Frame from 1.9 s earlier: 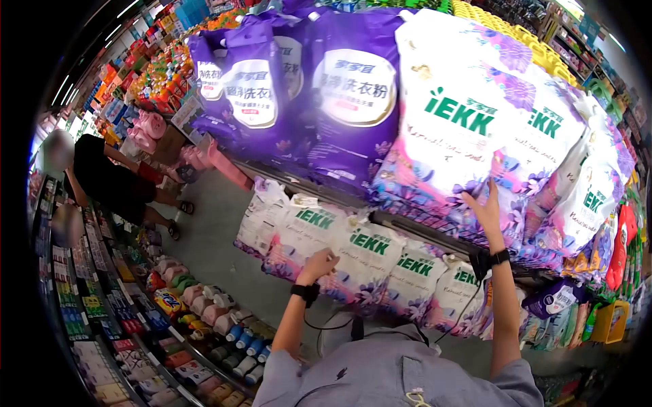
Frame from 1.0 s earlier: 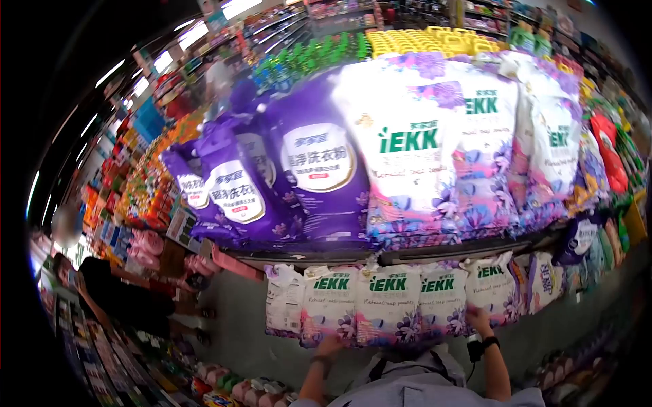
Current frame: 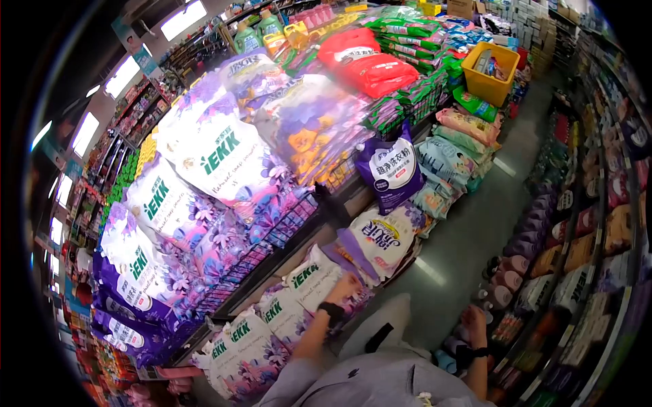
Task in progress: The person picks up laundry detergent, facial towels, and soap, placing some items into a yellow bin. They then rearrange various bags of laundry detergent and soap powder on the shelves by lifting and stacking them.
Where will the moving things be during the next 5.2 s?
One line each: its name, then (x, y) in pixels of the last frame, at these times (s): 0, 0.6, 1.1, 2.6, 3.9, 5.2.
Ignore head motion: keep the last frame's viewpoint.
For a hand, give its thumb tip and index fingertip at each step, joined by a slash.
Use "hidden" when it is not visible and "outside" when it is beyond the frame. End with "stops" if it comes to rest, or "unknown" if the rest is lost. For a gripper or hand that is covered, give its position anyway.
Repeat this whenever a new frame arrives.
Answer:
white and purple floral soap powder bag: (311, 120) (311, 120) (311, 120) (342, 127) (316, 84) (301, 119)
left hand: (359, 285)/(358, 281) (313, 110)/(296, 110) (300, 121)/(290, 141) (343, 157)/(344, 157) (279, 104)/(277, 107) (283, 132)/(277, 140)
right hand: (473, 307)/(470, 306) (481, 168)/(477, 172) (436, 113)/(433, 119) (363, 90)/(356, 102) (354, 49)/(348, 56) (341, 98)/(345, 102)

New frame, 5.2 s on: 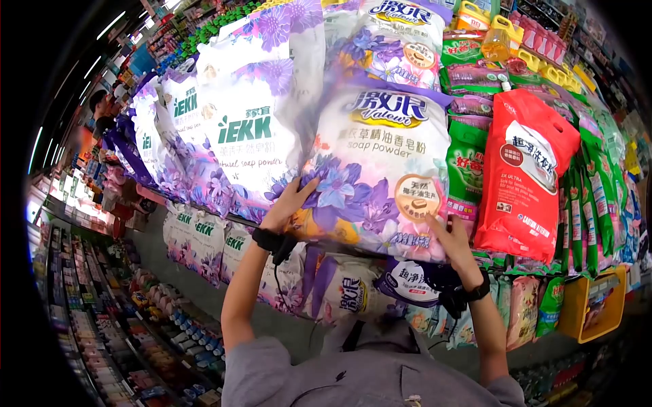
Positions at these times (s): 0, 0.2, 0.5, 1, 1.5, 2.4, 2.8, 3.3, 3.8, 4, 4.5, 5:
white and purple floral soap powder bag: (375, 168) (375, 170) (378, 170) (384, 163) (389, 173) stops
red detergent bag labeled 超净洗衣粉: (525, 175) (525, 175) (525, 175) (525, 175) (525, 175) (528, 181) (533, 194) (527, 202) (529, 206) (532, 207) (534, 278) (524, 276)
left hand: (318, 181)/(314, 174) (334, 168)/(324, 146) (382, 110)/(368, 87) (393, 132)/(376, 102) (390, 139)/(379, 110) (511, 202)/(501, 199) (519, 226)/(509, 217) (517, 248)/(508, 238) (516, 250)/(510, 242) (515, 250)/(509, 239) (492, 331)/(490, 319) (492, 320)/(488, 306)
right hand: (429, 220)/(436, 217) (443, 190)/(463, 172) (410, 114)/(419, 99) (414, 113)/(420, 97) (521, 207)/(541, 198) (560, 232)/(550, 231) (568, 247)/(557, 237) (561, 249)/(556, 252) (563, 254)/(557, 247) (564, 255)/(558, 248) (560, 324)/(555, 316) (561, 285)/(559, 268)

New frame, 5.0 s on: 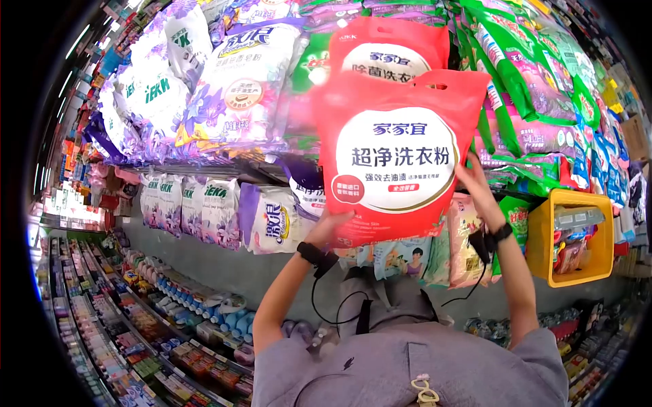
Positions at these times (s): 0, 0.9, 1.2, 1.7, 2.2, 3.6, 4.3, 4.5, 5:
red detergent bag labeled 超净洗衣粉: (397, 161) (417, 278) (422, 276) (411, 229) (405, 228) (399, 210) stops
red detergent bag labeled 除菌洗衣粉: (389, 59) (389, 59) (389, 59) (389, 59) (389, 59) (388, 165) (324, 200) (314, 258) (389, 311)
left hand: (352, 212)/(351, 198) (382, 272)/(385, 266) (383, 269)/(386, 259) (367, 223)/(365, 224) (341, 217)/(338, 207) (331, 229)/(337, 222) (307, 193)/(327, 189) (300, 243)/(313, 237) (311, 288)/(312, 276)
right hand: (457, 168)/(459, 151) (466, 267)/(468, 260) (472, 264)/(469, 257) (457, 212)/(453, 215) (464, 200)/(468, 193) (445, 221)/(434, 213) (416, 299)/(410, 269) (405, 333)/(393, 261) (438, 304)/(442, 282)

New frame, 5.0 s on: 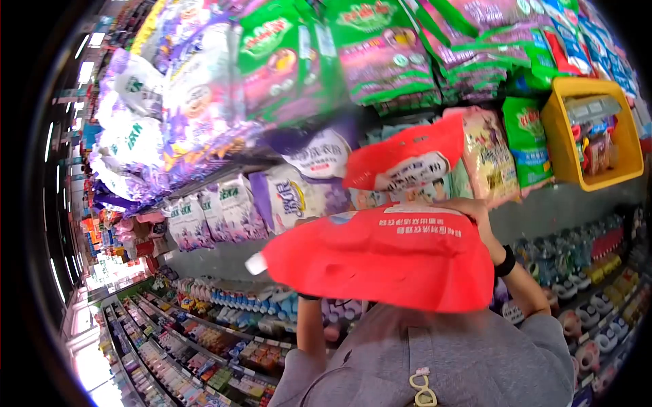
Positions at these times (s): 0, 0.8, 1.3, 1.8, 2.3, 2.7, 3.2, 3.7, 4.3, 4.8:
red detergent bag labeled 除菌洗衣粉: (382, 254) (418, 204) (419, 186) (421, 191) (418, 204) (351, 123) (307, 38) (327, 62) (327, 51) (338, 59)
left hand: (318, 250)/(319, 238) (377, 215)/(372, 208) (382, 200)/(377, 195) (377, 206)/(370, 202) (369, 230)/(362, 219) (225, 174)/(217, 161) (212, 11)/(220, 14) (262, 23)/(250, 25) (284, 140)/(268, 129) (292, 132)/(290, 131)
right hand: (441, 234)/(441, 208) (455, 196)/(451, 174) (451, 151)/(450, 158) (475, 154)/(473, 161) (486, 160)/(487, 180) outside outside (329, 37)/(326, 13) (355, 38)/(365, 16) (408, 124)/(426, 101)

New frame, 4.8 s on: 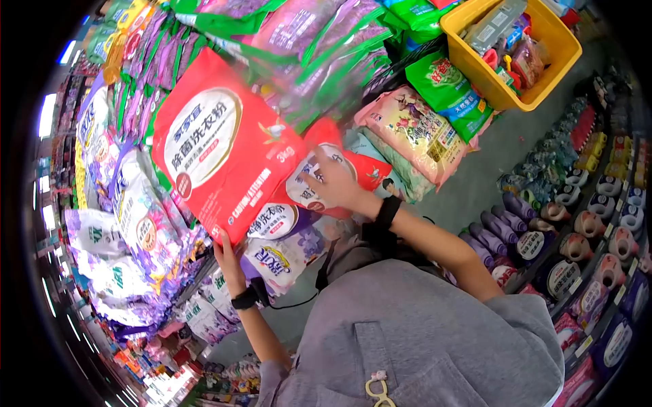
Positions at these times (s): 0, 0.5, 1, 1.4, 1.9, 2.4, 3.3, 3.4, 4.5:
red detergent bag labeled 除菌洗衣粉: (222, 148) (229, 174) (220, 173) (221, 176) (255, 223) (297, 267) (236, 310) (231, 297) (237, 289)
left hand: (222, 232)/(223, 227) (241, 294)/(232, 284) (299, 318)/(300, 314) (225, 278)/(231, 259) (274, 274)/(270, 264) (307, 324)/(296, 314) (254, 336)/(253, 334) (245, 323)/(246, 321) (280, 340)/(280, 338)
right hand: (303, 175)/(309, 142) (308, 130)/(308, 125) (266, 136)/(267, 136) (280, 154)/(282, 152) (332, 187)/(327, 177) (328, 204)/(327, 202) (222, 294)/(225, 292) (219, 282)/(222, 278) (277, 312)/(276, 306)

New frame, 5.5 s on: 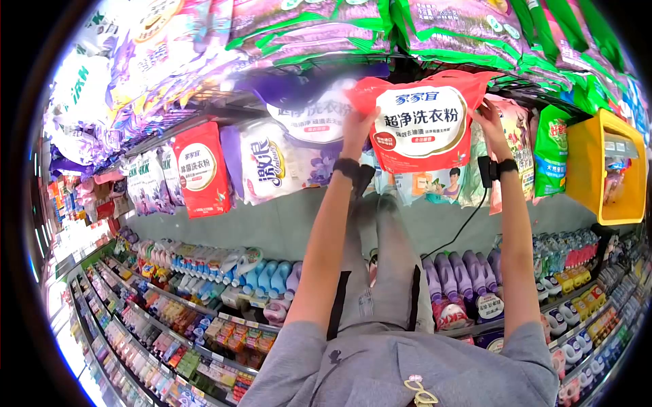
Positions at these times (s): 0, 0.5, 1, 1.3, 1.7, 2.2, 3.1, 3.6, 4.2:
red detergent bag labeled 超净洗衣粉: (421, 122) (428, 144) (429, 117) (417, 130) (378, 289) (292, 315) (176, 285) (166, 184) (197, 172)
left hand: (380, 111)/(376, 113) (384, 146)/(379, 142) (398, 158)/(389, 140) (391, 166)/(388, 160) (345, 306)/(357, 305) (292, 353)/(295, 345) (150, 298)/(155, 290) (147, 206)/(152, 201) (177, 190)/(181, 185)
right hand: (472, 111)/(479, 97) (463, 150)/(469, 136) (453, 161)/(450, 146) (453, 165)/(455, 155) (416, 302)/(417, 295) (327, 335)/(334, 326) (163, 267)/(170, 262) (172, 195)/(177, 190) (210, 184)/(216, 186)

